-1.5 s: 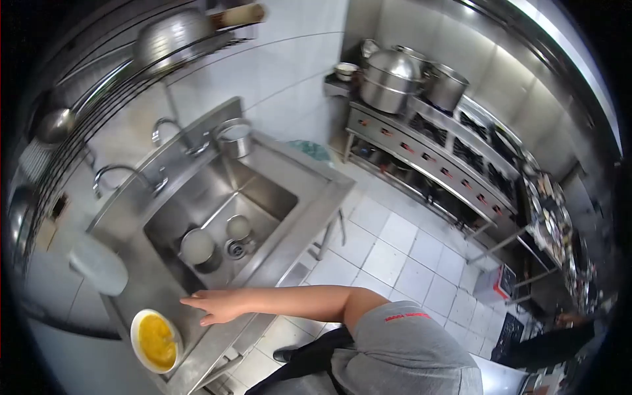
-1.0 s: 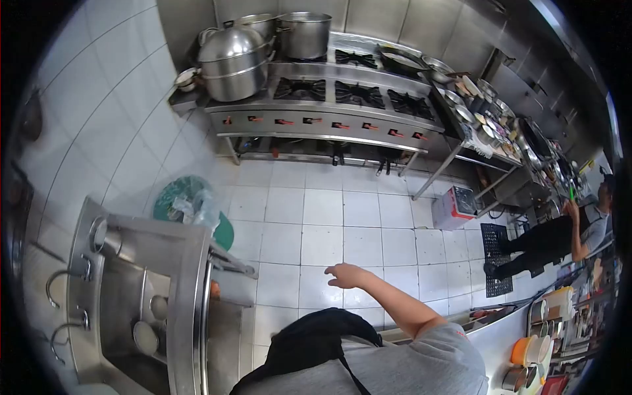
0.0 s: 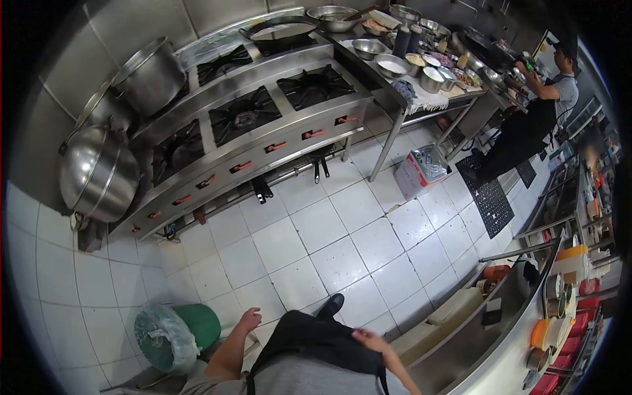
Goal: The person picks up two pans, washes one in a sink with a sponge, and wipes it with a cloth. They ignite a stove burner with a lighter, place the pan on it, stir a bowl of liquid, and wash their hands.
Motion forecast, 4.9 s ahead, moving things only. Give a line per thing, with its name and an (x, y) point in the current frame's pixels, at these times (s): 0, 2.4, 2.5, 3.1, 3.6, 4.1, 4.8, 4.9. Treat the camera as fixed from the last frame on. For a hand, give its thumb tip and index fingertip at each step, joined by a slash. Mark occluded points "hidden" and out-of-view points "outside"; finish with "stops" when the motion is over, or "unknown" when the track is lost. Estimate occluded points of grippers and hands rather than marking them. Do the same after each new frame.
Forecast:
frying pan with black handle: (318, 153) hidden hidden (360, 233) (357, 242) (363, 234) stops
frying pan with wooden handle: hidden (325, 150) (325, 150) (325, 150) (327, 148) (335, 177) (334, 203) (334, 206)

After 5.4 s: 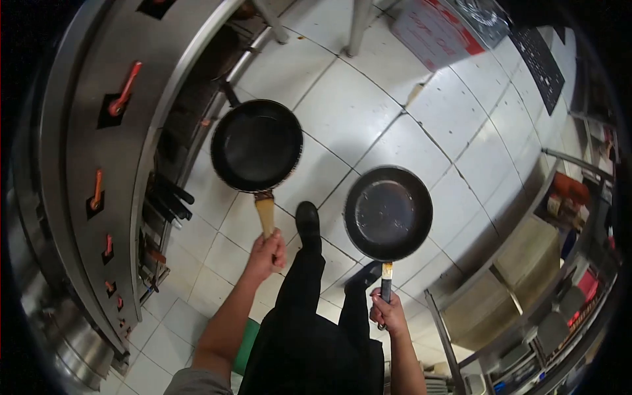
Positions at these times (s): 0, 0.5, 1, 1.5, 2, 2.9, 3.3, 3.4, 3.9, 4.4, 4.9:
frying pan with black handle: (388, 218) (386, 215) (384, 225) (383, 227) (380, 231) (451, 323) (479, 394) outside outside outside outside
frying pan with wooden handle: (257, 151) (274, 168) (275, 160) (285, 161) (229, 74) hidden hidden hidden hidden hidden hidden
left hand: (278, 234)/(279, 245) (287, 242)/(288, 251) (293, 243)/(293, 249) (298, 244)/(298, 250) (249, 128)/(256, 139) (410, 378)/(415, 374) outside outside outside outside outside
right hand: (375, 297)/(375, 297) (371, 299)/(371, 296) (371, 304)/(373, 302) (371, 304)/(372, 303) (370, 305)/(371, 304) (393, 393)/(394, 386) outside outside outside outside outside

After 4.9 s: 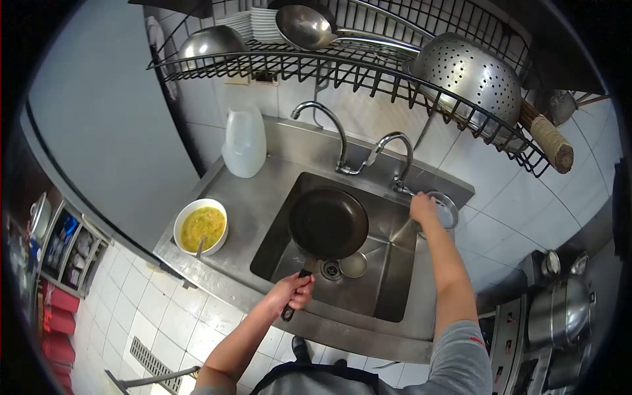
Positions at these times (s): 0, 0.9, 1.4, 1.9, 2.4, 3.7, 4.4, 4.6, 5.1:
frying pan with black handle: (327, 226) (330, 215) (375, 232) (410, 260) (413, 261) (416, 269) (420, 273) stops
soapy sponge: hidden hidden (452, 204) (408, 247) (407, 269) (417, 233) (440, 292) (403, 297) (407, 243)
left hand: (309, 277)/(312, 281) (358, 207)/(359, 205) (353, 263)/(351, 267) (376, 294)/(377, 301) (383, 292)/(380, 299) (383, 295)/(376, 304) (393, 307)/(389, 316) (394, 307)/(390, 317) (390, 303)/(384, 312)
right hand: (414, 205)/(415, 199) (428, 206)/(428, 196) (446, 202)/(449, 190) (405, 257)/(404, 249) (411, 275)/(404, 264) (415, 244)/(406, 234) (435, 295)/(437, 296) (406, 298)/(408, 300) (406, 252)/(399, 242)

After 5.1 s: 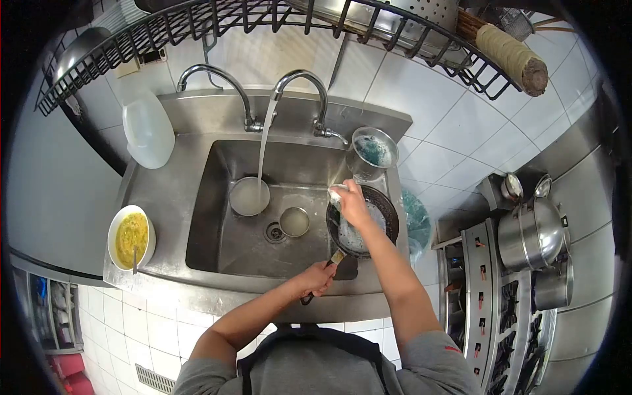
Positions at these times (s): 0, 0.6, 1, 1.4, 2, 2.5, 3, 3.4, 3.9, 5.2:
frying pan with black handle: (360, 224) (359, 215) (357, 213) (276, 192) (243, 191) (258, 186) (257, 195) (245, 200) (238, 194) (255, 185)
soapy sponge: (338, 194) (360, 197) (345, 198) (272, 218) (253, 214) (286, 179) (371, 148) stops
left hand: (336, 264)/(332, 275) (331, 255)/(327, 266) (331, 255)/(328, 265) (273, 242)/(272, 253) (246, 237)/(246, 245) (248, 229)/(250, 235) (257, 228)/(257, 233) (265, 171)/(265, 165) (260, 157)/(261, 153) (256, 238)/(253, 246)
right hand: (341, 202)/(330, 194) (363, 213)/(353, 199) (352, 213)/(341, 199) (277, 216)/(269, 213) (265, 213)/(259, 213) (304, 171)/(294, 168) (262, 142)/(257, 145) (246, 137)/(252, 145) (242, 121)/(245, 127) (245, 196)/(241, 181)

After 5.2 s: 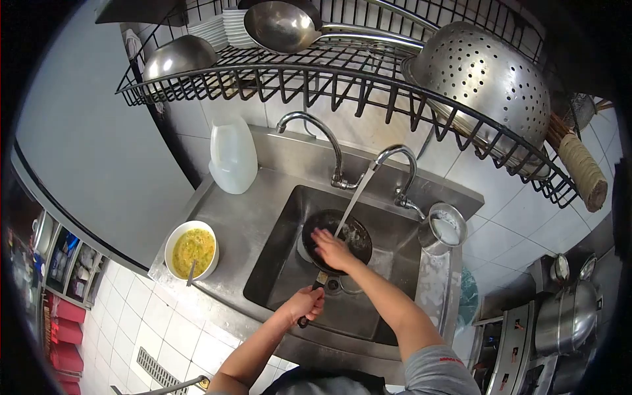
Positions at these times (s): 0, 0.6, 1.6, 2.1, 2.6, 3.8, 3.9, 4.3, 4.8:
frying pan with black handle: (336, 244) (321, 242) (424, 290) stops
soapy sponge: (446, 229) (446, 229) (415, 280) (429, 269) (422, 270) (423, 299) (413, 288) (414, 279) (434, 268)
left hand: (325, 292)/(320, 299) (301, 294)/(295, 296) (395, 331)/(390, 338) (399, 331)/(393, 338) stops
right hand: (320, 248)/(319, 233) (358, 223)/(356, 222) (414, 286)/(417, 276) (424, 277)/(425, 274) (423, 277)/(425, 273) (425, 299)/(426, 294) (416, 291)/(417, 287) (417, 288)/(416, 281) (430, 280)/(430, 275)

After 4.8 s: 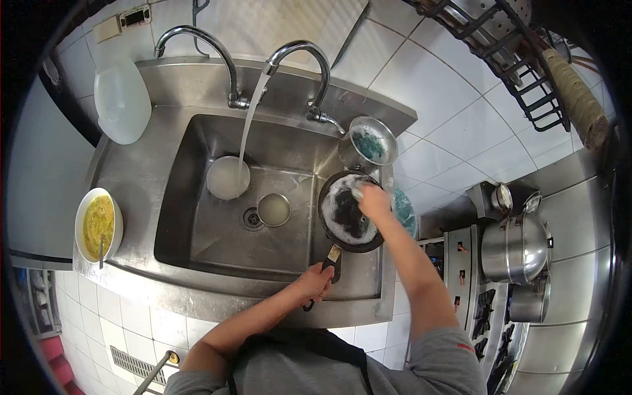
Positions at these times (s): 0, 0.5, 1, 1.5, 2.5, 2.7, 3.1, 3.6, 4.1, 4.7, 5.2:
frying pan with black handle: (354, 214) (352, 213) (353, 213) (352, 212) (353, 213) (355, 211) (354, 210) (356, 209) (356, 211) (239, 171) (227, 163)
soapy sponge: (361, 191) (365, 220) (342, 211) (361, 215) (347, 229) (352, 180) (358, 225) (347, 177) (358, 228) (375, 143) (375, 143)
left hand: (333, 268)/(330, 277) (334, 268)/(329, 278) (334, 268)/(330, 278) (333, 267)/(329, 277) (332, 268)/(328, 278) (334, 266)/(330, 275) (333, 265)/(330, 274) (332, 264)/(326, 273) (330, 264)/(326, 273) (237, 229)/(233, 239) (222, 233)/(217, 241)
right hand: (359, 204)/(358, 199) (361, 224)/(357, 216) (352, 220)/(349, 214) (361, 219)/(359, 212) (352, 230)/(350, 221) (352, 195)/(351, 189) (368, 229)/(368, 226) (343, 190)/(343, 183) (366, 230)/(365, 228) (319, 132)/(329, 115) (220, 168)/(218, 143)

